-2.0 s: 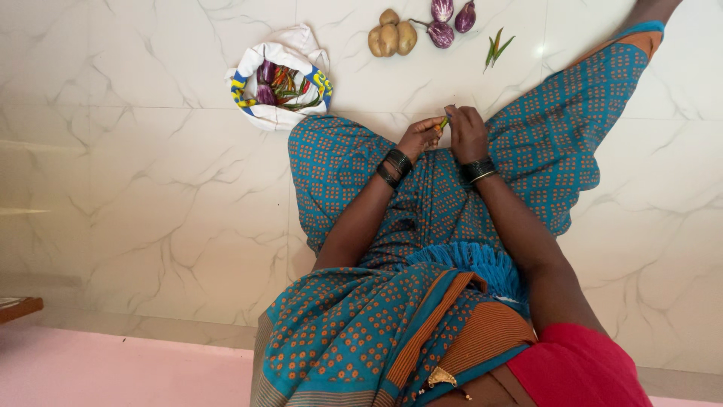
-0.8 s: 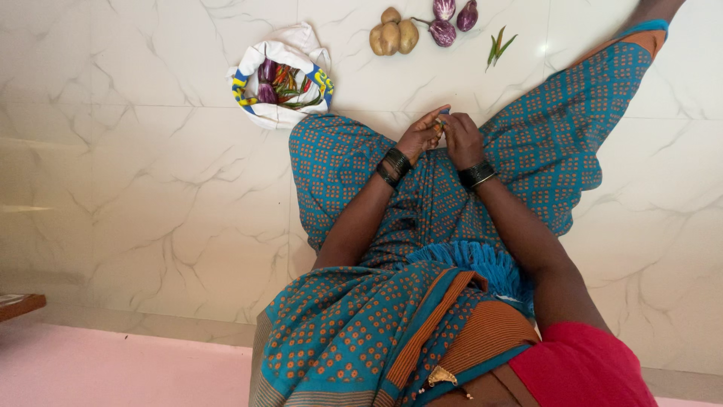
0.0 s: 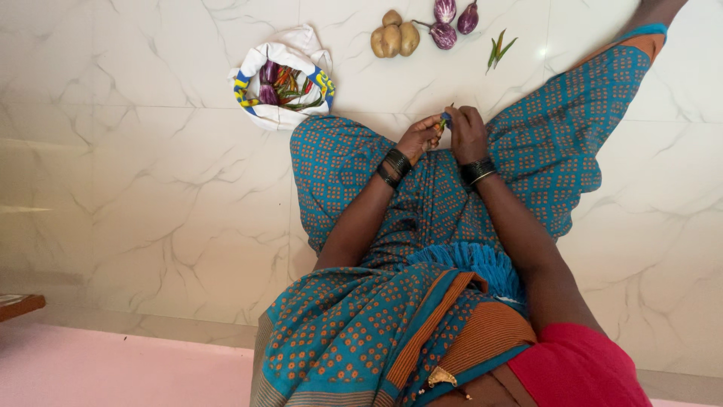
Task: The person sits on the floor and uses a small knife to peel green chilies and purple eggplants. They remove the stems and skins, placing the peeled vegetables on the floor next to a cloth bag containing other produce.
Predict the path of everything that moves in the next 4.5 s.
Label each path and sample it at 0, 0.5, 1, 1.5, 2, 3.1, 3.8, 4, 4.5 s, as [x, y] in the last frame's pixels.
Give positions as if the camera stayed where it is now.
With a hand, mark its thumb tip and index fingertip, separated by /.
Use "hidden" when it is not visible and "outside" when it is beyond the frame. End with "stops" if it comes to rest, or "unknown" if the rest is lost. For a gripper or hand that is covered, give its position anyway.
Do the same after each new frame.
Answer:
green chili: [443, 122] [449, 116] [453, 113] [453, 113] [453, 112] [456, 112] [450, 121] stops
small blue cloth: [446, 118] hidden hidden hidden hidden hidden [459, 113] [461, 110] [452, 114]
right hand: [455, 118]/[450, 107] [453, 123]/[446, 112] [449, 125]/[442, 115] [451, 128]/[442, 118] [449, 128]/[444, 117] [450, 125]/[444, 116] [464, 115]/[460, 105] [466, 116]/[465, 104] [458, 118]/[455, 108]

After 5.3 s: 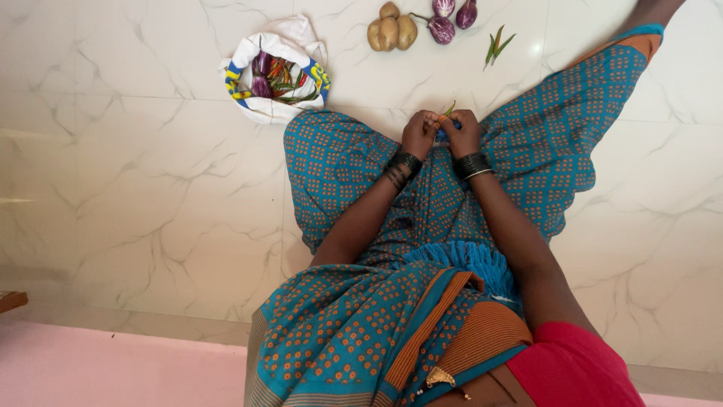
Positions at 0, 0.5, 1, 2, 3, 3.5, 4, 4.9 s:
green chili: [447, 112] [538, 46] [503, 34] [493, 45] stops
small blue cloth: [443, 132] [518, 72] [499, 59] [500, 90] [508, 103] [502, 104] [455, 106] [411, 120]
purple eggplant: [261, 64] [261, 64] [261, 64] [261, 64] hidden hidden [436, 122] [413, 115]
left hand: [437, 123]/[437, 115] [443, 130]/[441, 121] [441, 130]/[440, 122] [403, 94]/[403, 91] [273, 67]/[254, 54] [295, 89]/[285, 103] [430, 103]/[440, 106] [399, 99]/[413, 95]
right hand: [444, 118]/[450, 119] [519, 49]/[530, 55] [495, 41]/[509, 30] [498, 93]/[507, 74] [505, 100]/[511, 94] [498, 100]/[506, 94] [457, 106]/[457, 97] [421, 131]/[416, 119]

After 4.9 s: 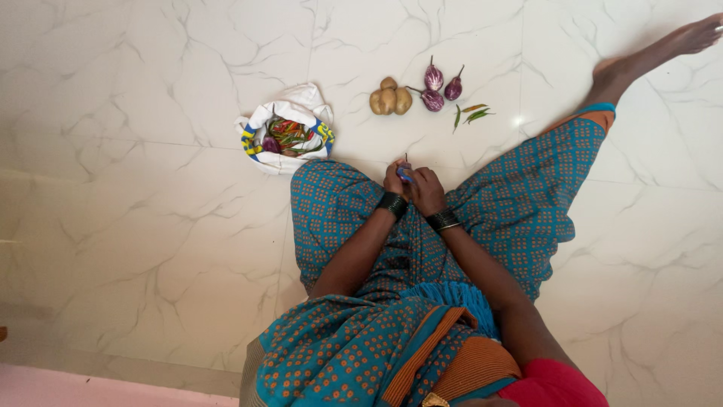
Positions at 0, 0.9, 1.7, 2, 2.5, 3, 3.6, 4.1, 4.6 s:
small blue cloth: [403, 173] [423, 166] [405, 170] [428, 165] [426, 169] [416, 172] [422, 167] [454, 161] [434, 147]
purple eggplant: [404, 168] [415, 174] [403, 168] [419, 175] [416, 179] [408, 177] [412, 175] [443, 169] [422, 157]
left hand: [392, 155]/[405, 152] [411, 153]/[421, 155] [395, 151]/[408, 150] [416, 155]/[426, 155] [411, 160]/[422, 161] [396, 157]/[414, 163] [398, 158]/[416, 163] [432, 160]/[444, 153] [411, 143]/[415, 137]
right hand: [412, 183]/[407, 172] [427, 170]/[425, 161] [412, 177]/[407, 168] [431, 167]/[428, 160] [428, 171]/[426, 162] [420, 175]/[416, 166] [426, 170]/[422, 162] [458, 164]/[454, 156] [434, 146]/[431, 140]

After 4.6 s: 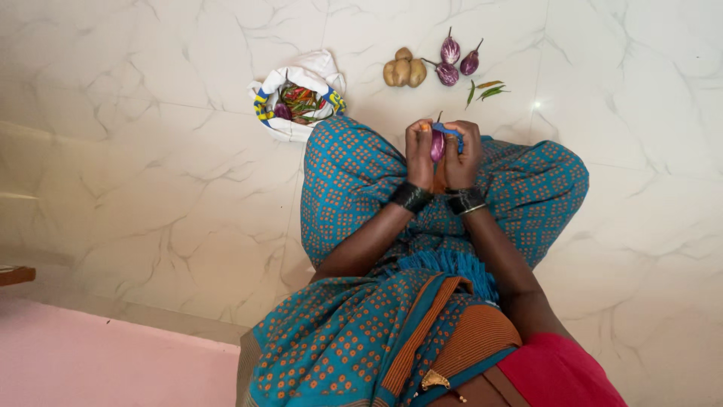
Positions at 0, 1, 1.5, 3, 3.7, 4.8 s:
small blue cloth: [450, 133] [455, 116] [447, 124] [419, 132] stops
purple eggplant: [436, 145] [441, 122] [437, 132] [421, 120] stops
left hand: [424, 127]/[429, 121] [431, 108]/[445, 107] [428, 117]/[441, 118] [410, 110]/[421, 111] [417, 113]/[424, 114] [411, 109]/[424, 107]
right hand: [450, 133]/[447, 127] [452, 115]/[450, 105] [447, 126]/[442, 116] [426, 139]/[419, 127] [434, 132]/[429, 124] [429, 139]/[422, 129]

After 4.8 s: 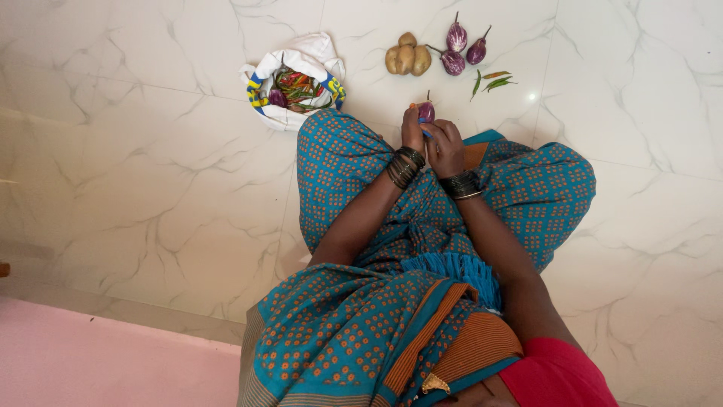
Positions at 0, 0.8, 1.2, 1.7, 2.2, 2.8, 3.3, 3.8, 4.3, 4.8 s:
small blue cloth: [426, 129] [428, 133] [464, 119] [470, 127] [464, 133] [443, 122] [471, 121] [470, 129] [468, 131] [459, 124]
purple eggplant: [426, 113] [432, 116] [444, 120] [451, 124] [441, 123] [436, 124] [440, 125] stops
left hand: [413, 102]/[427, 101] [424, 105]/[434, 105] [445, 116]/[448, 108] [456, 126]/[459, 113] [434, 109]/[449, 108] [432, 110]/[439, 105] [433, 111]/[449, 112] [438, 114]/[448, 116] [445, 115]/[452, 119] [435, 113]/[446, 115]
right hand: [432, 136]/[425, 125] [433, 139]/[426, 126] [465, 120]/[463, 116] [462, 124]/[466, 121] [472, 122]/[471, 124] [447, 130]/[446, 120] [475, 120]/[475, 109] [459, 126]/[460, 121] [458, 130]/[460, 128] [458, 124]/[457, 114]

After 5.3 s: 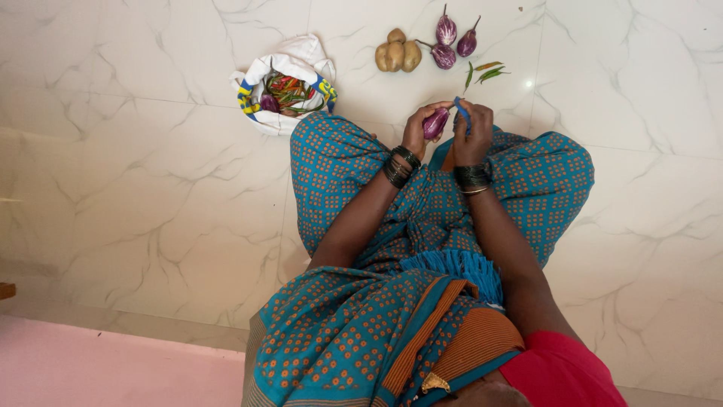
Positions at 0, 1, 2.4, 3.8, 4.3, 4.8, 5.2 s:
small blue cloth: [462, 113] [466, 112] [442, 119] [438, 119] [452, 124] [426, 136] [449, 119]
left hand: [429, 109]/[448, 105] [430, 108]/[447, 109] [427, 107]/[439, 104] [425, 104]/[428, 104] [425, 105]/[440, 104] [417, 106]/[429, 102] [427, 110]/[437, 107]
right hand: [464, 115]/[463, 101] [469, 116]/[465, 99] [446, 125]/[442, 112] [441, 127]/[439, 115] [453, 126]/[452, 120] [431, 144]/[422, 131] [451, 124]/[449, 109]

